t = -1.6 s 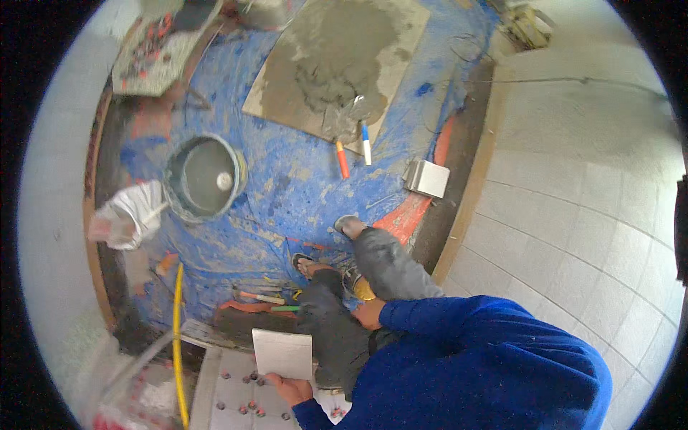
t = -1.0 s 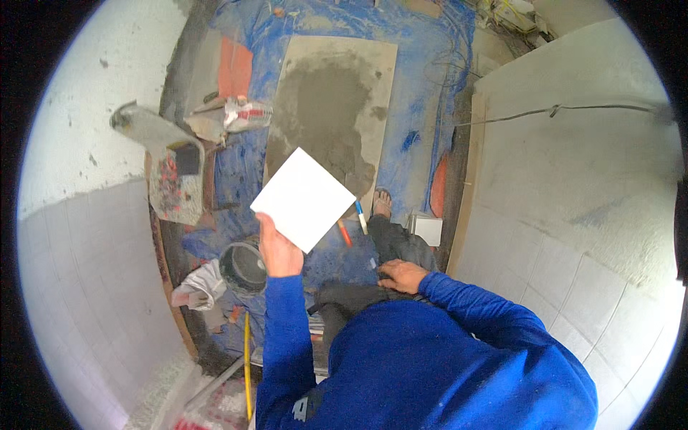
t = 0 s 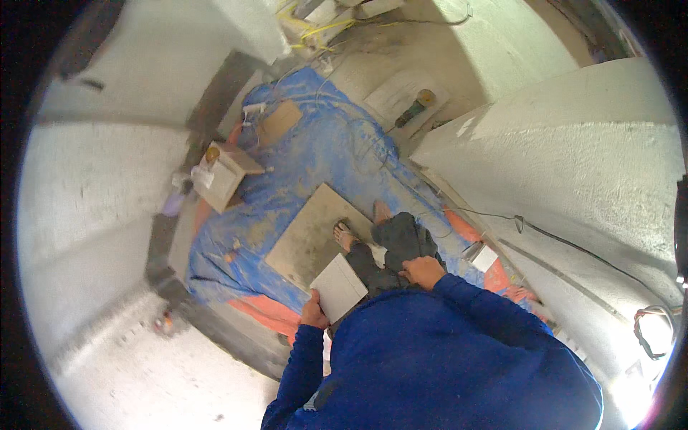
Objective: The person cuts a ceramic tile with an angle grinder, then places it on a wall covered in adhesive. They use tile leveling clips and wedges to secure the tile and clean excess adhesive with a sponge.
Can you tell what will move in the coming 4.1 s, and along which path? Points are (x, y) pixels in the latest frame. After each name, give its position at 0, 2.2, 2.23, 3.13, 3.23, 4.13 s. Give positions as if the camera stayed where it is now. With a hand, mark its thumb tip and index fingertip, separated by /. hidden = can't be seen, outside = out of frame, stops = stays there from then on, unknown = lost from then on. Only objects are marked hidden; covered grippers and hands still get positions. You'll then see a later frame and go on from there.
white square ceramic tile: (339, 288) (400, 94) (400, 94) (399, 99) (399, 100) (405, 99)
green angle grinder: (414, 110) (398, 114) (396, 113) (409, 125) (409, 124) (418, 124)
left hand: (314, 290)/(327, 291) (403, 95)/(403, 110) (403, 95)/(404, 109) (382, 106)/(406, 90) (381, 106)/(405, 90) (402, 113)/(394, 93)
right hand: (401, 278)/(409, 271) (382, 112)/(394, 117) (382, 112)/(394, 117) (393, 118)/(403, 126) (392, 119)/(403, 127) (401, 118)/(413, 125)

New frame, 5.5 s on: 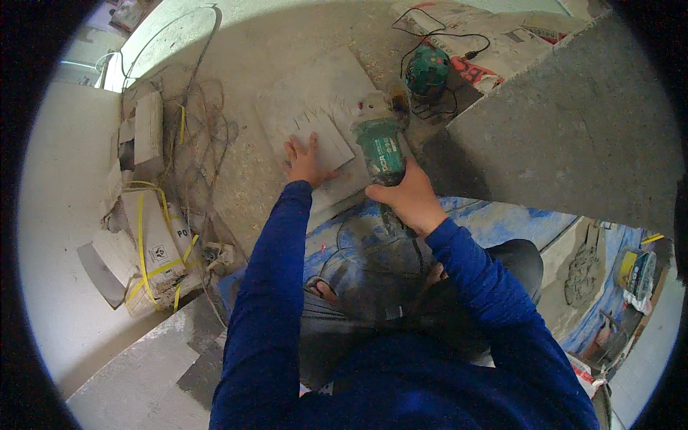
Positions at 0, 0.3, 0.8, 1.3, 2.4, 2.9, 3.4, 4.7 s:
white square ceramic tile: (320, 145) (316, 148) (316, 148) (316, 148) (305, 134) (315, 142) stops
green angle grinder: (381, 148) (363, 154) (358, 168) (341, 158) (303, 135) (304, 137) (304, 136) (311, 144)
left hand: (335, 173)/(309, 136) (324, 134)/(339, 146) (343, 136)/(357, 143) (319, 134)/(341, 135) (312, 175)/(291, 140) stops
right hand: (371, 190)/(391, 165) (358, 196)/(380, 169) (352, 210)/(375, 180) (335, 195)/(357, 163) (303, 167)/(323, 145) (304, 167)/(323, 147) (303, 166)/(325, 143) (310, 174)/(332, 152)

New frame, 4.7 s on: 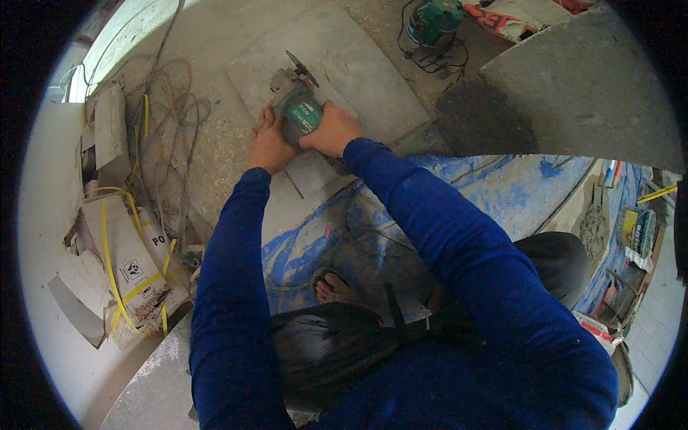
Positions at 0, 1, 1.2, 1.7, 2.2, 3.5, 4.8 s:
green angle grinder: (301, 109) (310, 118) (312, 120) (322, 129) (326, 135) (344, 153) (298, 104)
right hand: (304, 143)/(326, 116) (312, 155)/(334, 126) (315, 158)/(337, 129) (323, 165)/(344, 138) (328, 170)/(349, 141) (345, 192)/(366, 158) (300, 139)/(320, 114)

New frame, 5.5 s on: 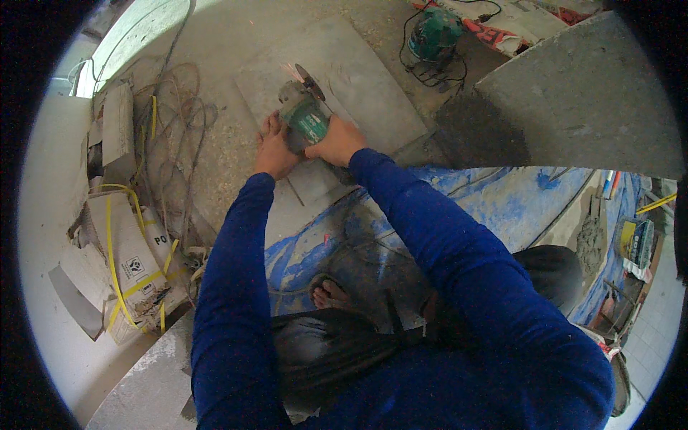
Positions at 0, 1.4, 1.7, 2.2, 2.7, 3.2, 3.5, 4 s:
green angle grinder: (306, 118) (317, 129) (318, 132) (323, 137) (326, 141) (329, 144) stops
right hand: (307, 154)/(329, 128) (316, 163)/(338, 138) (319, 167)/(342, 142) (323, 171)/(346, 145) (323, 176)/(346, 149) (326, 179)/(348, 151) (330, 179)/(351, 155) (330, 183)/(352, 155)

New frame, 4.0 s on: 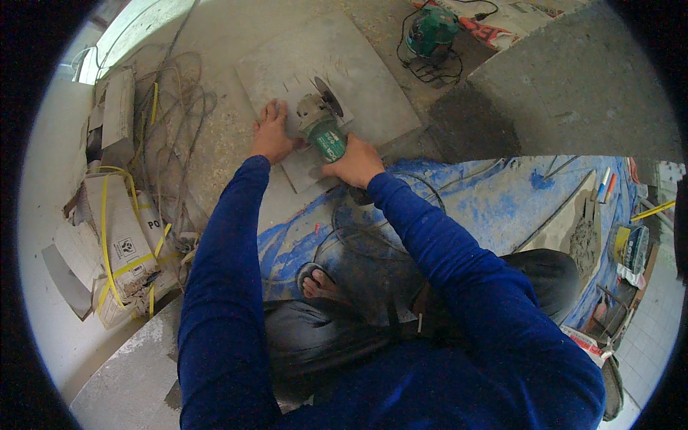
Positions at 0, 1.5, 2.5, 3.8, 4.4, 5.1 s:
white square ceramic tile: (304, 111) (290, 109) (276, 76) (312, 71) stops
green angle grinder: (327, 138) (375, 120) (391, 125) (386, 124) (373, 115) (365, 123)
narrow white tile strip: hidden (331, 97) (331, 97) hidden hidden (285, 160)
left hand: (302, 144)/(282, 102) (291, 144)/(271, 91) (288, 104)/(279, 64) (317, 124)/(329, 112) (289, 121)/(282, 131) (287, 168)/(288, 140)
right hand: (324, 171)/(346, 146) (366, 151)/(389, 131) (383, 155)/(404, 132) (374, 157)/(405, 122) (360, 152)/(386, 122) (356, 160)/(380, 131)

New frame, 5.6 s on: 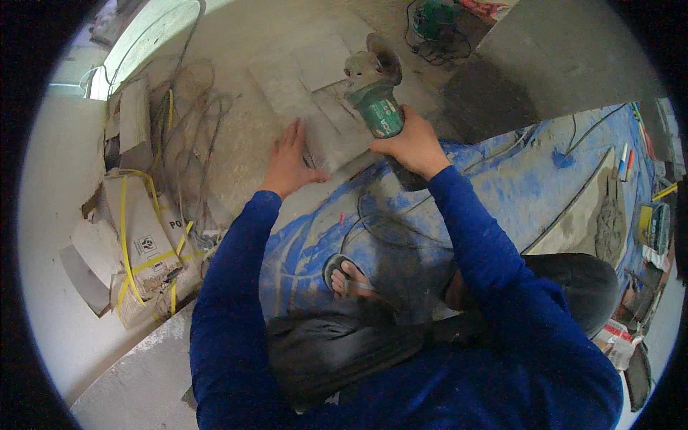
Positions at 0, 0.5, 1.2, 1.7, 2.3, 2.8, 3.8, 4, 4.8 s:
green angle grinder: (380, 110) (389, 113) (363, 128) (373, 135) (394, 136) (343, 136) (290, 141) stops
narrow white tile strip: (313, 145) (308, 134) (306, 137) (313, 136) (321, 135) (307, 128) hidden hidden hidden
left hand: (326, 167)/(301, 122) (304, 123)/(297, 115) (316, 164)/(286, 119) (320, 164)/(290, 140) (313, 138)/(299, 117) (327, 156)/(298, 127) (305, 175)/(302, 160) (306, 173)/(303, 160) (318, 172)/(302, 153)
right hand: (373, 145)/(394, 118) (382, 147)/(402, 122) (363, 164)/(382, 135) (370, 168)/(387, 142) (387, 168)/(407, 143) (345, 172)/(364, 143) (292, 171)/(310, 146) (293, 171)/(311, 147) (297, 170)/(315, 145)

